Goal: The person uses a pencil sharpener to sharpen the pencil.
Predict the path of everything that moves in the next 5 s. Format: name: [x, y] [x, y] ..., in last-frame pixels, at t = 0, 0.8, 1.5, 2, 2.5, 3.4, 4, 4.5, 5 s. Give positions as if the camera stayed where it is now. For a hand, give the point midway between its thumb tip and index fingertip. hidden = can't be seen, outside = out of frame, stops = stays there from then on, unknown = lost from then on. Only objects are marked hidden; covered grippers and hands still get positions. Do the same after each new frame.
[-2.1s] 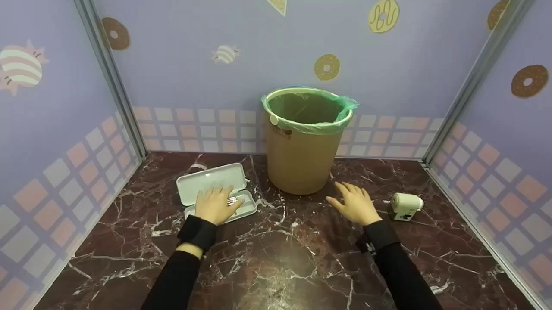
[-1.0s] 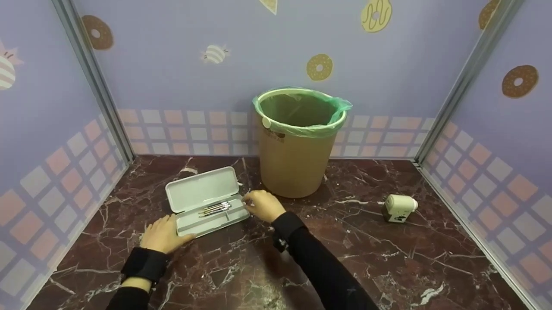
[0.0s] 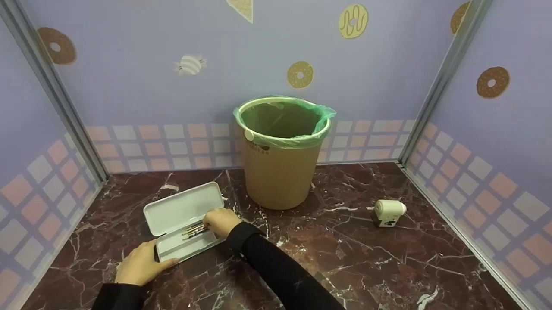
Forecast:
short blue pencil: hidden hidden [198, 227] [199, 226] [206, 224] [249, 223] [266, 220] [270, 226] [272, 227]
left hand: [169, 245] [169, 247] [168, 246] [168, 246] [167, 247] [204, 218] [255, 221] [268, 228] [270, 228]
right hand: [207, 224] [209, 223] [208, 221] [211, 221] [217, 214] [243, 216] [266, 229] [269, 238] [270, 239]

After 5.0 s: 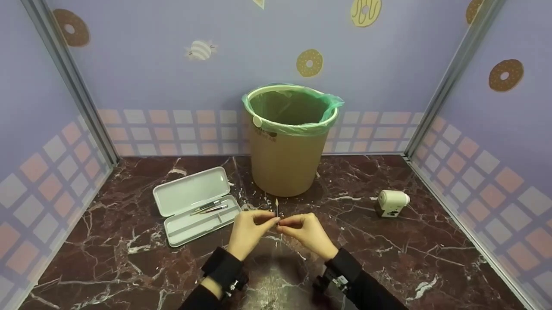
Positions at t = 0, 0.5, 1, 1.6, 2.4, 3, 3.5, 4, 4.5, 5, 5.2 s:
short blue pencil: [277, 212] [280, 218] [281, 223] [283, 225] [277, 228] [277, 231] [270, 231] [266, 231] stops
left hand: [275, 213] [274, 217] [265, 224] [273, 226] [269, 227] [267, 229] [256, 231] [251, 231] stops
right hand: [275, 223] [282, 218] [285, 218] [284, 223] [286, 226] [288, 229] [325, 212] [386, 193] [393, 197] [394, 200] [390, 200]

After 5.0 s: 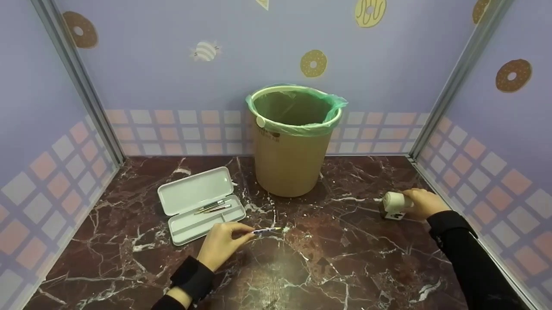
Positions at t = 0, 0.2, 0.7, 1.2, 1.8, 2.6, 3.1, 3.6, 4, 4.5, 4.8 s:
short blue pencil: [267, 230] [265, 231] [269, 232] [271, 236] [270, 241] [270, 244] stops
cream hand-crank pencil sharpener: [395, 205] [393, 206] [362, 218] [317, 239] [298, 245] [291, 248] stops
left hand: [251, 229] [250, 230] [254, 232] [256, 235] [255, 238] [255, 241] [257, 241] [266, 242] [267, 242] [267, 241] [276, 238]
right hand: [398, 201] [394, 202] [364, 214] [319, 232] [302, 239] [293, 241] stops

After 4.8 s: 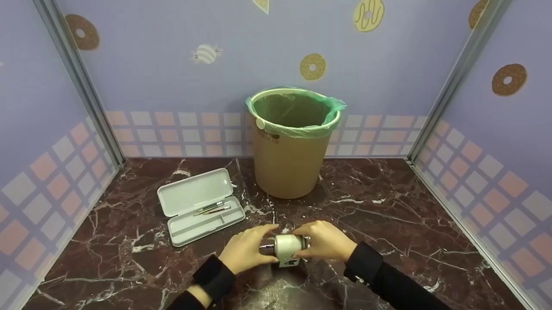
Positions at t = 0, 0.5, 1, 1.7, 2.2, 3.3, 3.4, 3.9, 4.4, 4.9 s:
left hand: [275, 239] [283, 249] [282, 251] stops
right hand: [289, 243] [284, 245] [284, 245] [301, 250] [299, 251] [305, 265] [304, 265] [304, 263] [307, 248] [305, 239]

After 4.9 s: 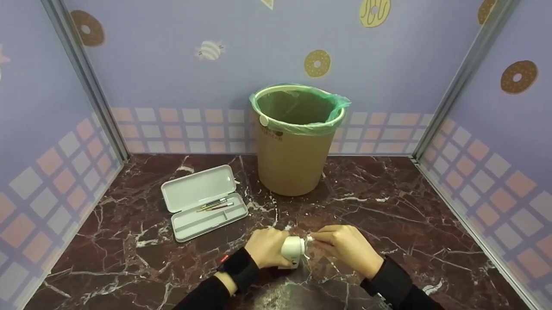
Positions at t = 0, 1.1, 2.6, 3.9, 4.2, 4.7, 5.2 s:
right hand: [308, 237] [306, 225] [303, 241] [308, 265] stops

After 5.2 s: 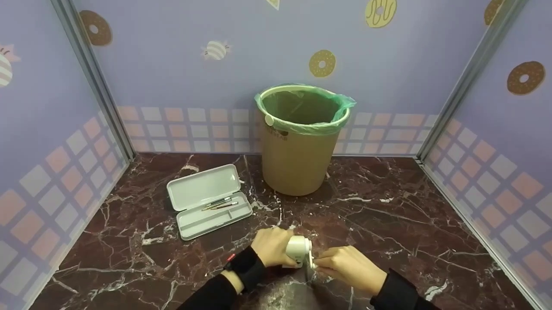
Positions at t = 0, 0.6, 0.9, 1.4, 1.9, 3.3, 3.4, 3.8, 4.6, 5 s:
right hand: [312, 265] [314, 258] [316, 246] [313, 236] [313, 231] [308, 230] [308, 232] [310, 241] [311, 256] [310, 262]

